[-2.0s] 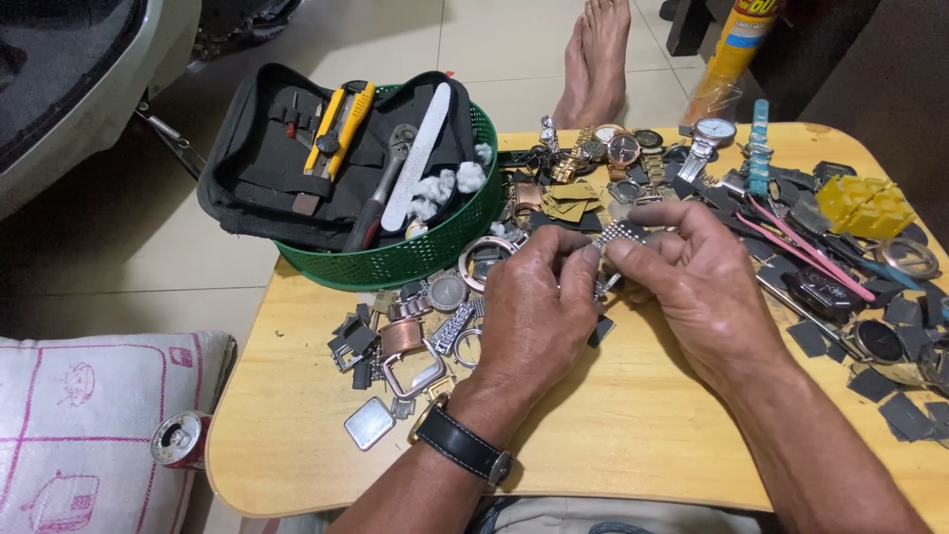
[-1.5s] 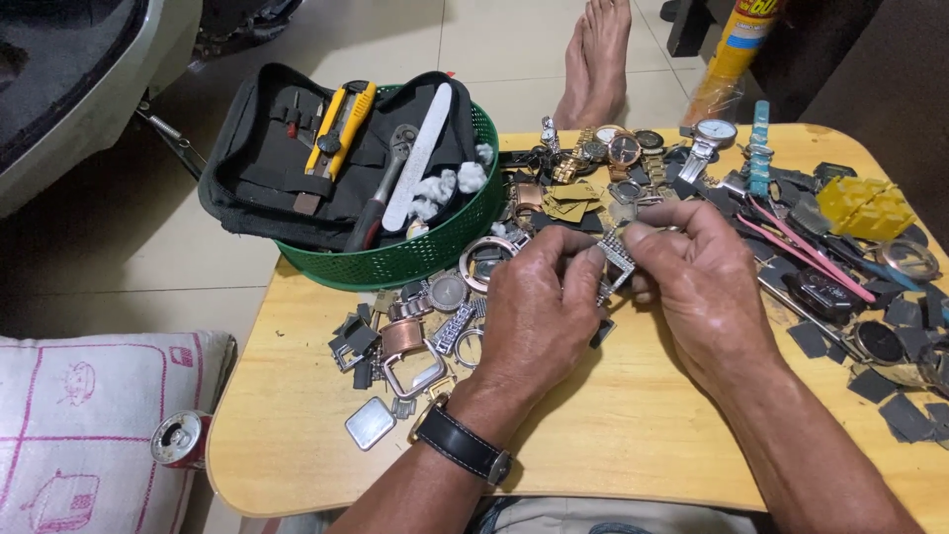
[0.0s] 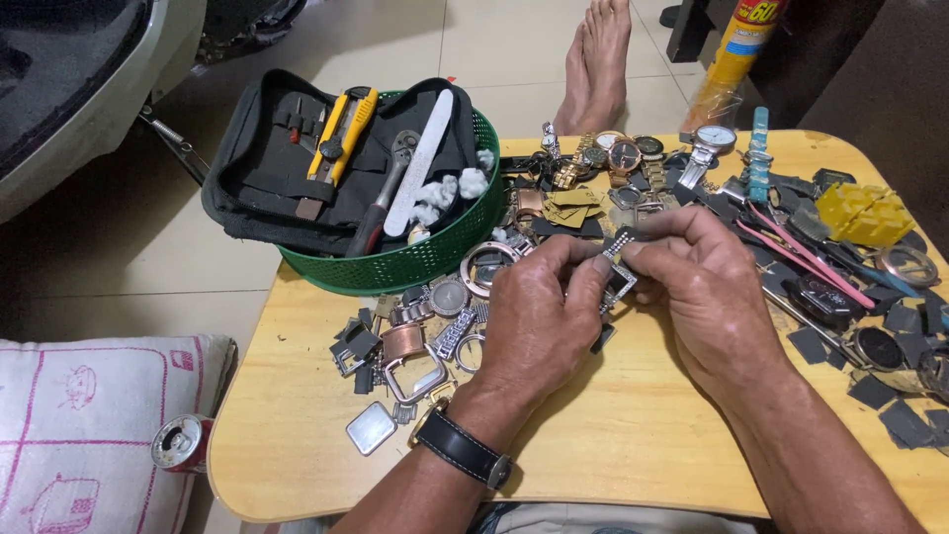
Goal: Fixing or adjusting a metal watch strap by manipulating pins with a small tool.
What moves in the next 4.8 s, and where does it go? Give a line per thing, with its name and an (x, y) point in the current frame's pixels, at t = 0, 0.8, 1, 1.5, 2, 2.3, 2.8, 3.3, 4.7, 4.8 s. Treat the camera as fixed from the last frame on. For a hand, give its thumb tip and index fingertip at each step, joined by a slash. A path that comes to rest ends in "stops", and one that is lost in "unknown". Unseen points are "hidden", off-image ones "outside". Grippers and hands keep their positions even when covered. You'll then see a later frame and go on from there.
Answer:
left hand: (601, 268)/(606, 266) (605, 272)/(606, 271) (604, 271)/(606, 273) (605, 268)/(620, 248) (606, 269)/(623, 248) (611, 274)/(613, 268) stops
right hand: (637, 254)/(638, 227) (649, 238)/(654, 222) (633, 249)/(637, 229) (634, 257)/(630, 213) (647, 260)/(627, 228) (641, 254)/(640, 230) (634, 255)/(636, 235) stops

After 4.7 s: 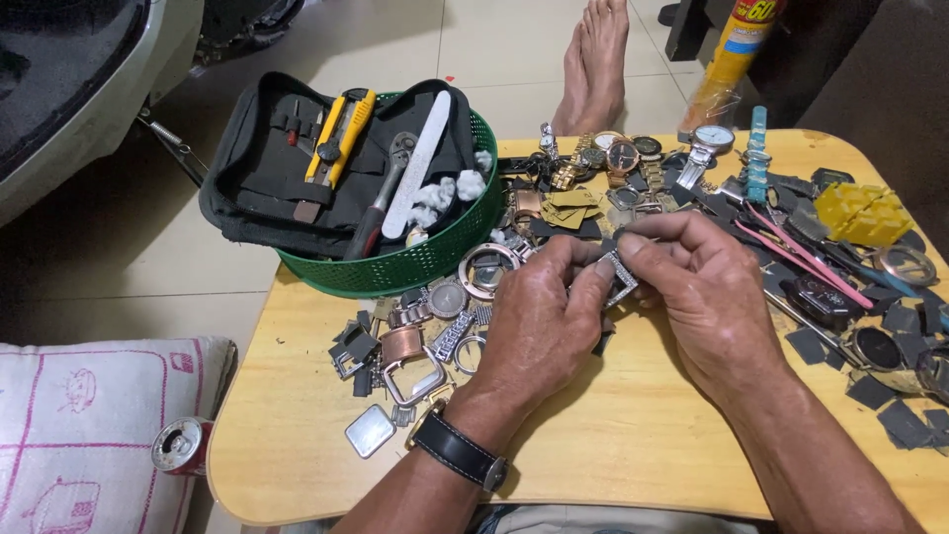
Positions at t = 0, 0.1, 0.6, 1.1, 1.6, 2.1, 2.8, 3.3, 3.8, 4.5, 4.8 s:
small dark gray sandpaper piece: (618, 242) (621, 241) (639, 244) (619, 239) (624, 240) (610, 245) (633, 238) (631, 240) (630, 251) (619, 239) (620, 241)
left hand: (608, 270)/(608, 273) (607, 269)/(606, 271) (604, 271)/(606, 268) (604, 271)/(605, 273) (601, 269)/(603, 269) (587, 266)/(605, 251) (594, 266)/(596, 259) (594, 263)/(594, 259) (593, 261)/(596, 260) (605, 277)/(613, 283) (607, 278)/(615, 277)
right hand: (631, 251)/(629, 230) (632, 256)/(631, 230) (636, 265)/(623, 223) (628, 252)/(626, 218) (649, 236)/(648, 236) (624, 255)/(617, 244) (641, 250)/(654, 215) (630, 264)/(638, 216) (641, 259)/(639, 212) (631, 252)/(635, 218) (638, 251)/(640, 219)

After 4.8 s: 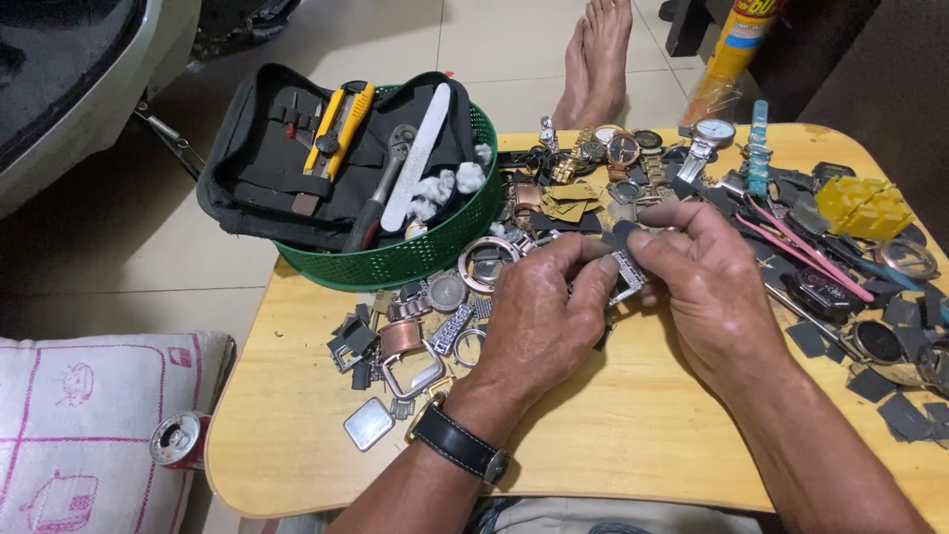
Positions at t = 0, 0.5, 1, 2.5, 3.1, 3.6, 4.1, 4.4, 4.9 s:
square silver watch case with metal band: (626, 276) (626, 276) (620, 277) (628, 279) (613, 262) (612, 259) (615, 261) (609, 259) (619, 267)
left hand: (608, 271)/(616, 270) (606, 270)/(613, 270) (604, 267)/(610, 270) (606, 273)/(613, 274) (596, 261)/(602, 256) (593, 259)/(596, 253) (596, 261)/(601, 256) (593, 260)/(596, 253) (599, 262)/(607, 262)

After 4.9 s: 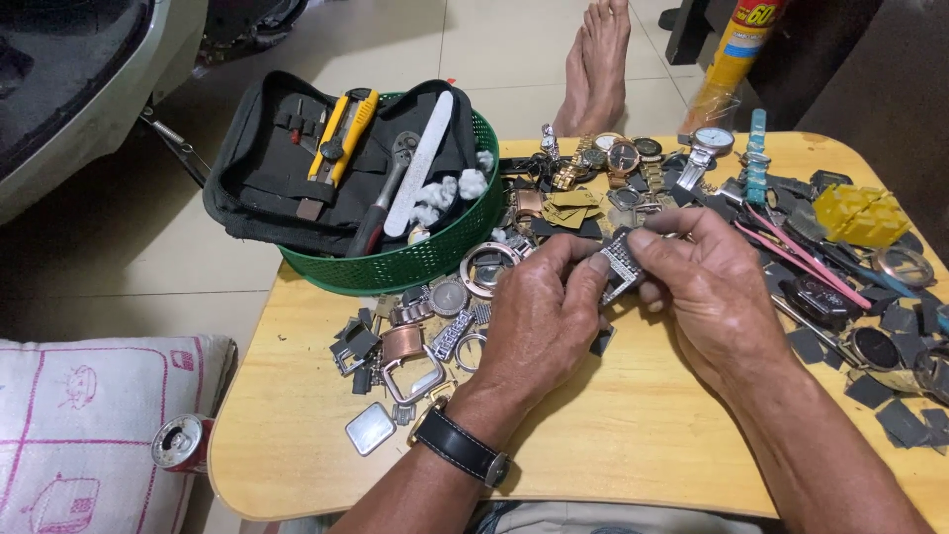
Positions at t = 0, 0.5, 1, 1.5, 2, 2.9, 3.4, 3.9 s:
right hand: (642, 241)/(646, 219) (643, 240)/(644, 219) (628, 257)/(634, 212) (630, 255)/(628, 234) (639, 241)/(642, 213) (640, 247)/(641, 224) (640, 243)/(651, 223) (637, 248)/(644, 218)

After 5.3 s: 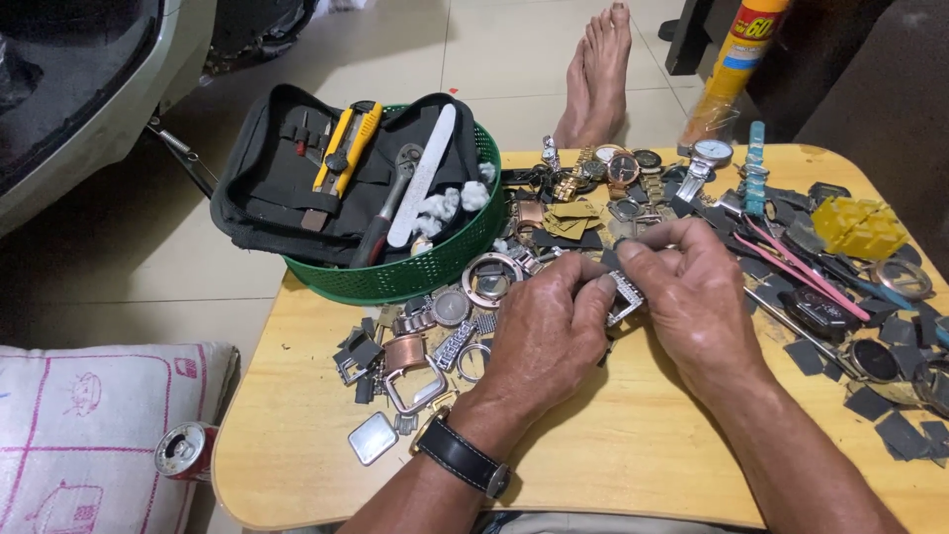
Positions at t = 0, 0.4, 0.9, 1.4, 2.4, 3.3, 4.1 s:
square silver watch case with metal band: (623, 295) (626, 294) (619, 284) (614, 274) (622, 282) (629, 294) (626, 301)
left hand: (603, 286)/(610, 294) (604, 288)/(611, 297) (599, 278)/(604, 279) (594, 274)/(596, 271) (603, 278)/(605, 282) (604, 288)/(617, 274) (603, 288)/(599, 253)

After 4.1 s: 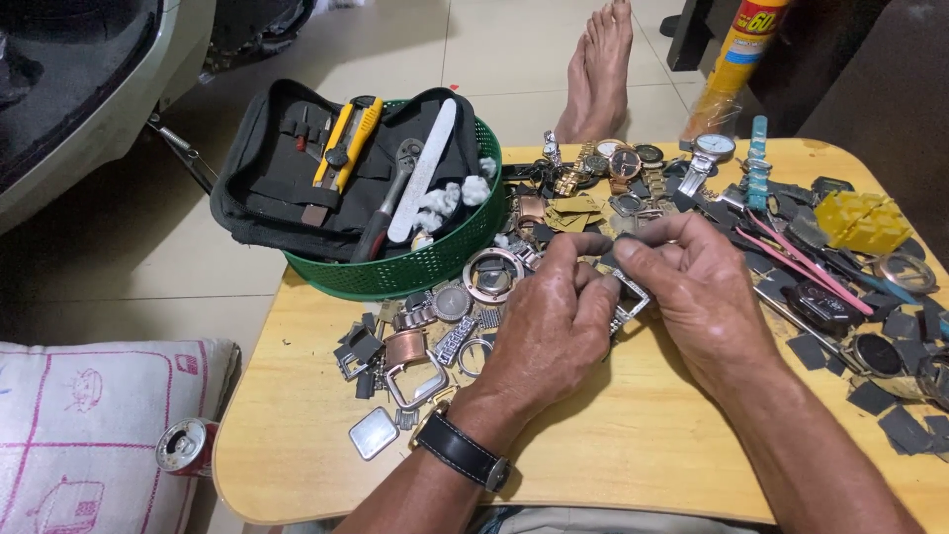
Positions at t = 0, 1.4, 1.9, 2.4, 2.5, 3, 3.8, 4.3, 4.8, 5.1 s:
square silver watch case with metal band: (629, 297) (636, 291) (628, 290) (616, 283) (617, 284) (628, 294) (617, 284) (619, 277) (617, 286) (632, 295)
small dark gray sandpaper piece: (611, 257) (624, 249) (615, 254) (625, 249) (623, 250) (616, 255) (623, 251) (629, 246) (615, 253) (617, 257)
left hand: (605, 283)/(602, 248) (611, 283)/(617, 295) (607, 280)/(613, 292) (593, 274)/(606, 280) (594, 276)/(603, 288) (604, 284)/(617, 289) (598, 277)/(605, 281) (598, 277)/(604, 275) (598, 282)/(603, 279) (611, 286)/(617, 295)
right hand: (627, 255)/(633, 234) (646, 243)/(645, 226) (631, 256)/(641, 220) (645, 269)/(631, 226) (641, 268)/(630, 230) (633, 253)/(632, 235) (639, 267)/(632, 226) (643, 250)/(643, 229) (632, 258)/(637, 233) (635, 248)/(633, 232)

